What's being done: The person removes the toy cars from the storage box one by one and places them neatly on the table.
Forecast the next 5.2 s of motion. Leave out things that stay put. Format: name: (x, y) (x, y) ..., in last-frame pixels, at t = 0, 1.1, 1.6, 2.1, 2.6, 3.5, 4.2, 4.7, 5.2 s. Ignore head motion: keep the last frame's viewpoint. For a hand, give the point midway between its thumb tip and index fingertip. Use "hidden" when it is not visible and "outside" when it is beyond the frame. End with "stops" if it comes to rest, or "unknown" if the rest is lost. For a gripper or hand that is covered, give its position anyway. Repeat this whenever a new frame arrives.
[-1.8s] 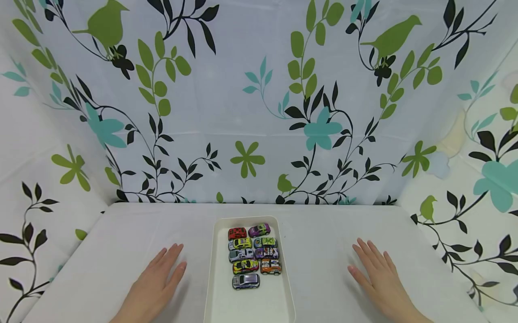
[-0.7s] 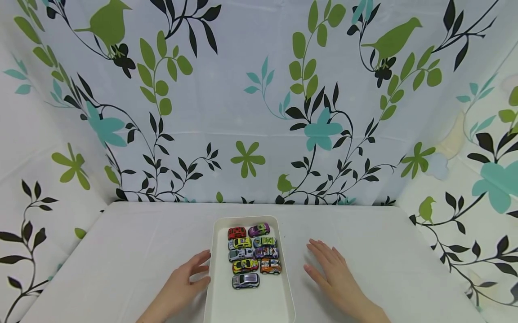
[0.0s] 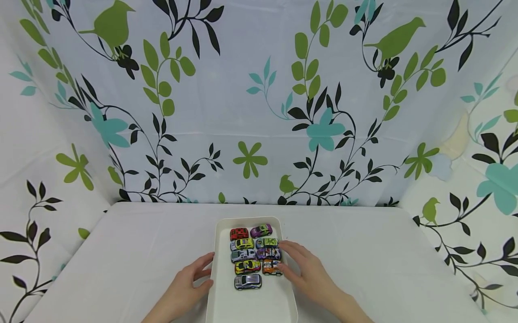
orange and white toy car: (272, 267) (272, 269) (272, 270) (271, 267) (279, 247) (308, 233) stops
right hand: (273, 255) (267, 270) (267, 270) (266, 266) (274, 246) (303, 233) (307, 232) (309, 230) (310, 228)

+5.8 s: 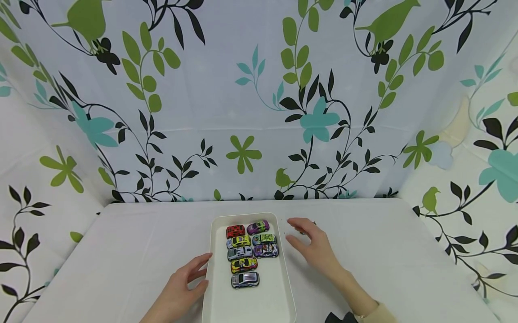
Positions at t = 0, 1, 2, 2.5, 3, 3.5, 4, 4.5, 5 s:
silver toy car: (245, 280) (245, 280) (246, 281) (247, 281) (247, 281) (248, 281) (246, 280) (268, 251) (294, 242)
right hand: (283, 229) (248, 276) (250, 280) (251, 281) (250, 281) (251, 281) (250, 280) (272, 253) (297, 242)

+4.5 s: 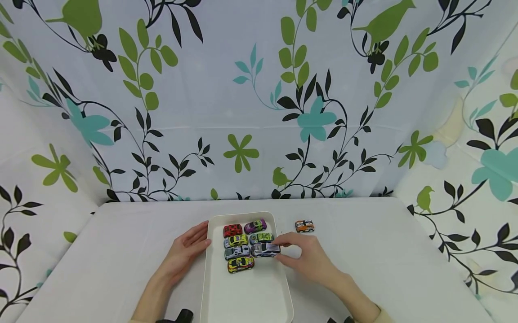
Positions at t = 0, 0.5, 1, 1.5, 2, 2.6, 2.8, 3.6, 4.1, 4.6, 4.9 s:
silver toy car: (265, 249) (291, 241) (305, 238) (307, 238) stops
right hand: (270, 251) (294, 240) (307, 239) (311, 237) (312, 236) (311, 235) (311, 235) (312, 226) (295, 229) (267, 243) (260, 246)

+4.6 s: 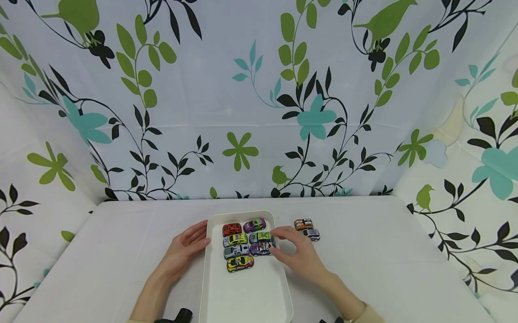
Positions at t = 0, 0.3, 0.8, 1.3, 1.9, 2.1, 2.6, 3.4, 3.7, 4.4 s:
purple and white toy car: (262, 249) (262, 249) (262, 250) (262, 253) (261, 253) (262, 253) (272, 244) (301, 240) (308, 241) (313, 245)
right hand: (267, 242) (260, 245) (258, 250) (258, 252) (256, 252) (256, 253) (267, 245) (295, 241) (303, 242) (307, 246)

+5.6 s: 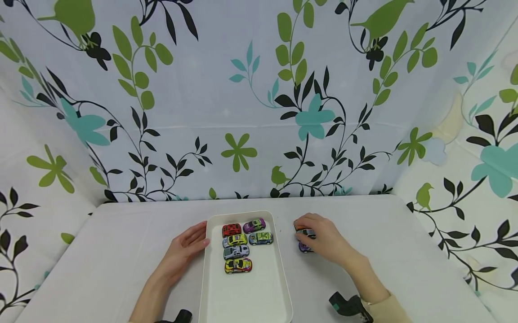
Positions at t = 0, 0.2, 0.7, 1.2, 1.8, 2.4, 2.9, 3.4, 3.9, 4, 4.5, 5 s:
green and gray toy car: (261, 238) (261, 238) (261, 238) (261, 238) (260, 237) (259, 240) (259, 239) (260, 234) (265, 227) (267, 227) (272, 225) (279, 223)
right hand: (289, 232) (284, 232) (271, 236) (259, 234) (254, 234) (254, 238) (253, 238) (253, 235) (260, 228) (261, 227) (266, 225) (274, 222)

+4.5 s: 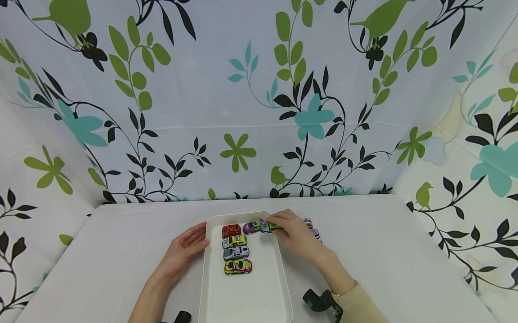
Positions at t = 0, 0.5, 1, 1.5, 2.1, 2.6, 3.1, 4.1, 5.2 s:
green and gray toy car: (271, 226) (277, 224) (290, 218) (301, 216) (312, 214) (322, 216) (322, 220) stops
right hand: (265, 225) (272, 222) (284, 217) (294, 215) (305, 214) (315, 214) (317, 219) (321, 221) (317, 214)

